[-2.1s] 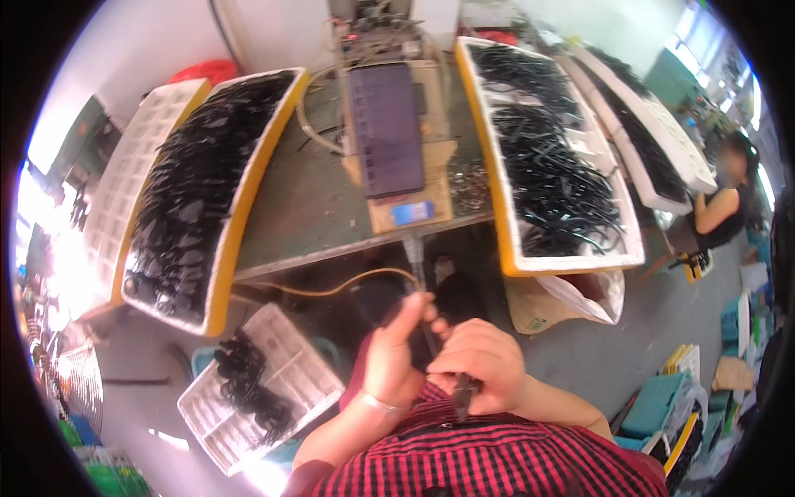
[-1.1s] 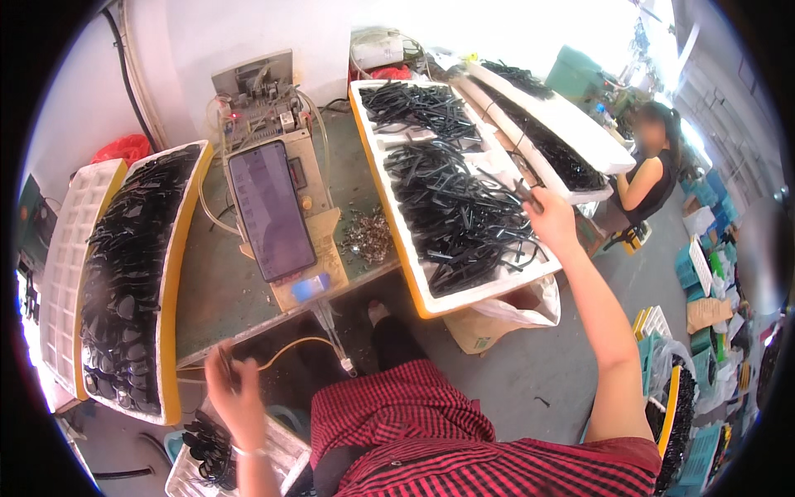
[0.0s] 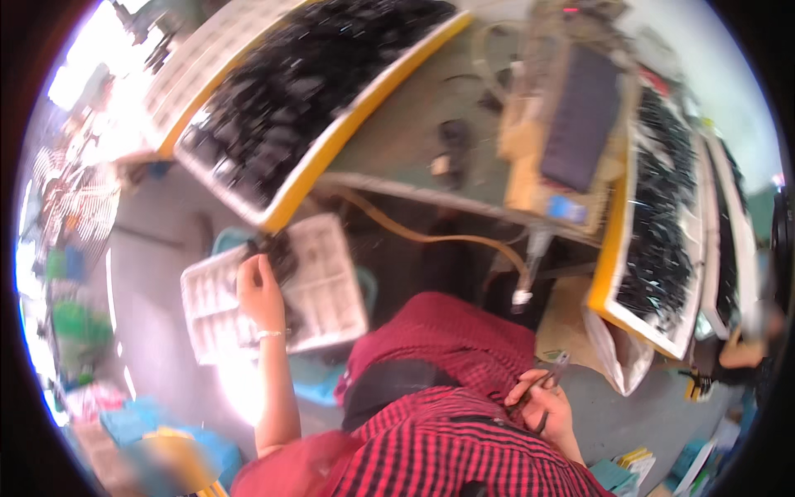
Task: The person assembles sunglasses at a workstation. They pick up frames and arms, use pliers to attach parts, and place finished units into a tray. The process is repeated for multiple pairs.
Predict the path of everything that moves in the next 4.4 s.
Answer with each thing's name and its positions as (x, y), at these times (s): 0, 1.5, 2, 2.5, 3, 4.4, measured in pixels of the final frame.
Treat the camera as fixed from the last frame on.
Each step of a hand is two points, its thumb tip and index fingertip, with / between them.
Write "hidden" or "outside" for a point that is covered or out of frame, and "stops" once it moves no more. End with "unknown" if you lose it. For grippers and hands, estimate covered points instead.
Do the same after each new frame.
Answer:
metal pliers: (547, 383) (548, 370) (554, 380) (589, 349) (563, 331) (581, 331)
black sunglasses: hidden hidden (282, 290) (488, 337) (477, 285) (481, 286)
black temple arm: hidden hidden (324, 317) (574, 346) (563, 322) (572, 320)
left hand: (263, 258)/(263, 258) (287, 235)/(281, 243) (276, 288)/(285, 283) (494, 323)/(513, 304) (493, 287)/(504, 276) (496, 287)/(506, 270)
right hand: (536, 393)/(525, 375) (541, 384)/(532, 364) (537, 399)/(533, 375) (548, 347)/(549, 341) (543, 319)/(542, 315) (551, 317)/(551, 307)

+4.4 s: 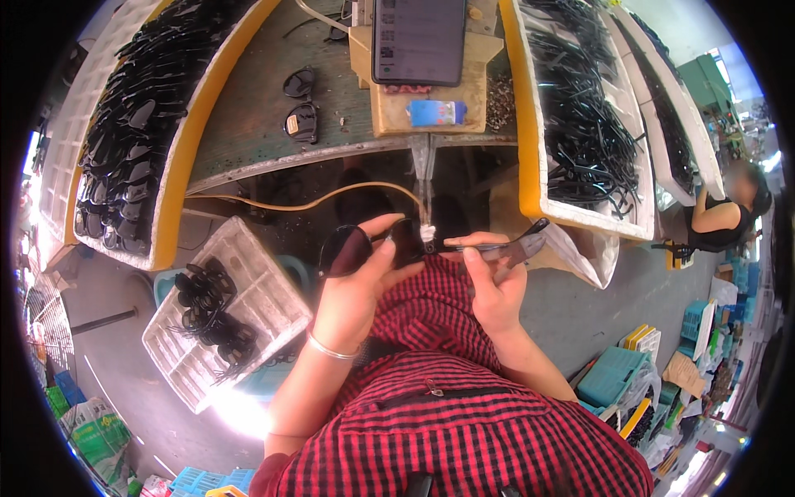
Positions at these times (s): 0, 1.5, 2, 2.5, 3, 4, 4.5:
metal pliers: (513, 255) (511, 246) (512, 269) (630, 213) (487, 290) (559, 137) (517, 279)
black sunglasses: (373, 247) (372, 245) (363, 281) (326, 272) (342, 276) (269, 132) (281, 122)
black temple arm: (497, 246) (481, 244) (477, 277) hidden hidden hidden hidden
left hand: (387, 243)/(396, 218) (383, 241)/(394, 217) (362, 278)/(379, 245) (332, 274)/(345, 228) (373, 279)/(385, 226) (279, 147)/(248, 131) (322, 96)/(270, 88)
right hand: (470, 251)/(466, 239) (468, 248)/(465, 237) (485, 275)/(476, 262) (642, 204)/(623, 198) (506, 303)/(513, 253) (557, 162)/(568, 124) (499, 302)/(510, 262)

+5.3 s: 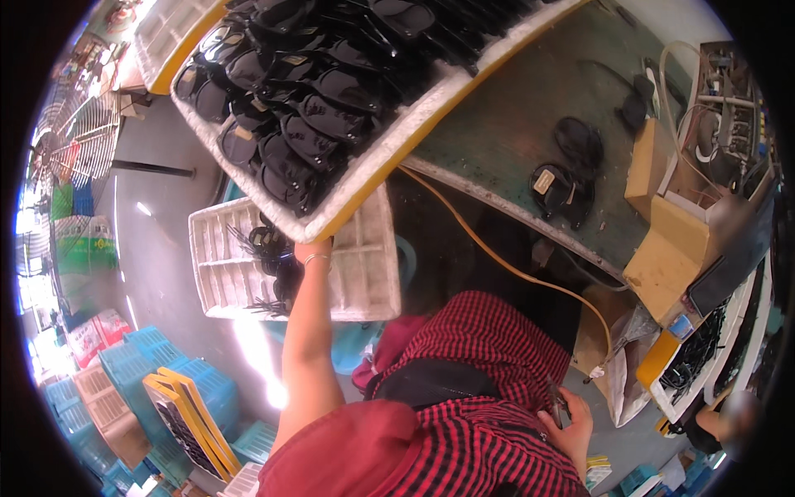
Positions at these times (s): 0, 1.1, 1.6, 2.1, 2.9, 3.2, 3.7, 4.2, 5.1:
metal pliers: (559, 408) (605, 415) (616, 383) (617, 383) (616, 384) (616, 385) (614, 385) (614, 385) (644, 445)
black sunglasses: hidden (523, 406) (543, 347) (548, 340) (546, 333) (549, 340) (549, 342) (547, 342) (583, 417)
black temple arm: hidden (598, 418) (615, 377) (617, 376) (616, 375) (618, 380) (617, 381) (617, 381) (661, 431)
left hand: (327, 226)/(319, 228) (533, 444)/(560, 412) (570, 353)/(578, 339) (575, 346)/(586, 331) unknown
right hand: (541, 416)/(559, 391) (577, 418)/(575, 413) (595, 375)/(595, 368) (601, 371)/(600, 362) (602, 372)/(599, 361) (602, 373)/(599, 361) (603, 373)/(599, 362) (601, 374)/(599, 363) (652, 432)/(648, 423)

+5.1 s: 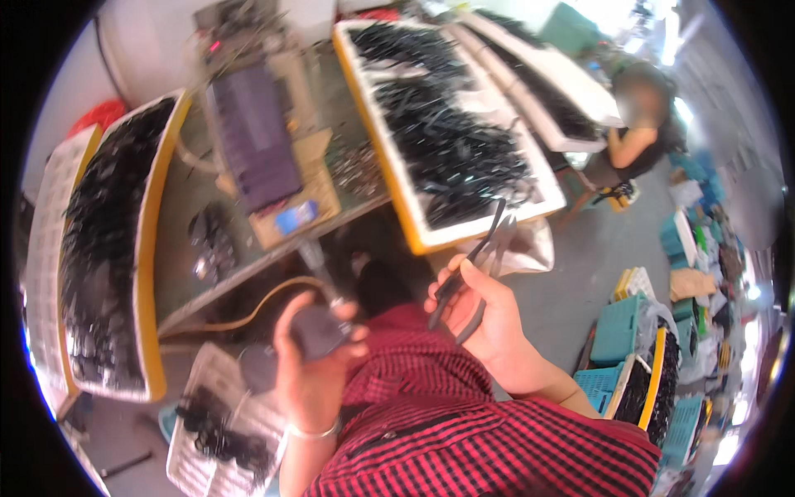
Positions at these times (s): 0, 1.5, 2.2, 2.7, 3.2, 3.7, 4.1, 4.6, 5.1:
metal pliers: (484, 273) (399, 340) (410, 172) (438, 303) (446, 300) (508, 278) (500, 271) (407, 362) (418, 314)
black sunglasses: (293, 348) (261, 358) (177, 254) (218, 236) stops
black sunglasses: hidden hidden hidden hidden hidden hidden hidden (283, 377) (334, 354)
black temple arm: hidden hidden hidden hidden hidden hidden hidden (336, 378) (394, 328)
left hand: (269, 340)/(304, 297) (241, 333)/(297, 321) (194, 268)/(167, 256) (194, 282)/(185, 274) (248, 474)/(250, 473) (212, 386)/(210, 391) (208, 408)/(212, 403) (241, 375)/(268, 359) (324, 332)/(342, 330)
right hand: (470, 259)/(452, 263) (414, 375)/(384, 349) (418, 193)/(411, 161) (433, 329)/(423, 299) (437, 318)/(426, 302) (492, 283)/(488, 273) (489, 272)/(484, 262) (376, 370)/(360, 357) (399, 327)/(399, 327)

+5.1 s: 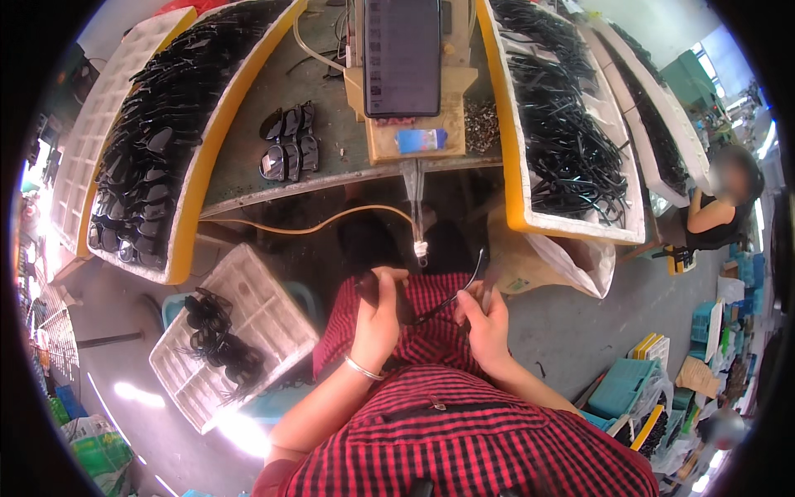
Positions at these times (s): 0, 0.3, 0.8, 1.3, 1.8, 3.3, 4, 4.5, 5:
metal pliers: (484, 288) (499, 259) (510, 246) (508, 251) (510, 251) (502, 260) (625, 231) (532, 304) (486, 297)
black sunglasses: (386, 298) (391, 273) (376, 256) (374, 255) (375, 255) (373, 259) (350, 263) (359, 290) (375, 285)
black temple arm: (457, 293) (484, 263) (483, 250) (484, 251) (486, 252) (474, 260) hidden hidden hidden
left hand: (388, 273)/(404, 276) (387, 249)/(406, 257) (364, 233)/(396, 234) (362, 235)/(394, 234) (358, 235)/(392, 235) (355, 243)/(388, 244) (317, 251)/(356, 222) (337, 267)/(386, 253) (353, 260)/(402, 251)
right hand: (461, 294)/(460, 295) (469, 268)/(469, 268) (481, 249)/(473, 245) (483, 251)/(475, 246) (485, 252)/(476, 246) (483, 258)/(476, 253) (627, 213)/(616, 213) (529, 301)/(532, 264) (504, 299)/(501, 263)

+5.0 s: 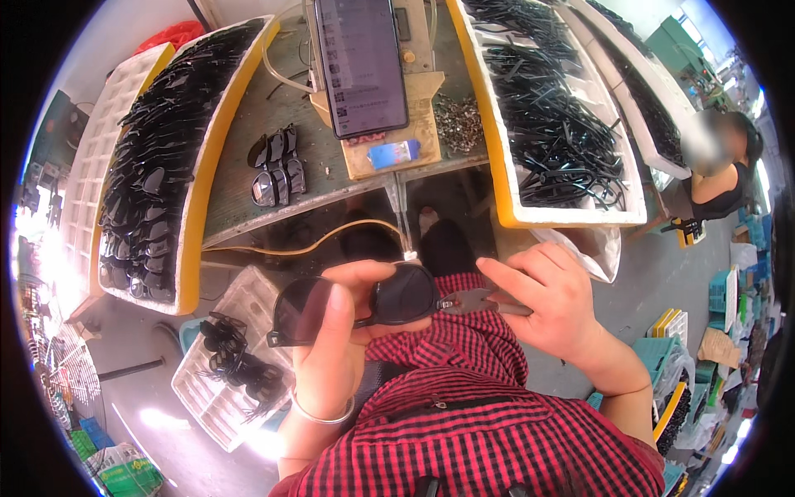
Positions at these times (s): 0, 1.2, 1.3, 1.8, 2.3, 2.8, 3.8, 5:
metal pliers: (478, 301) (542, 245) (547, 256) (529, 257) (598, 218) (622, 226) hidden (292, 175)
left hand: (333, 283)/(384, 267) (267, 140)/(232, 148) (280, 138)/(235, 145) (283, 148)/(258, 130) (186, 93)/(189, 81) (177, 46)/(183, 41) (97, 169)/(98, 142) (229, 316)/(228, 324)
right hand: (498, 301)/(489, 266) (530, 259)/(538, 228) (533, 268)/(543, 239) (512, 274)/(524, 244) (581, 232)/(594, 204) (609, 243)/(626, 215) unknown

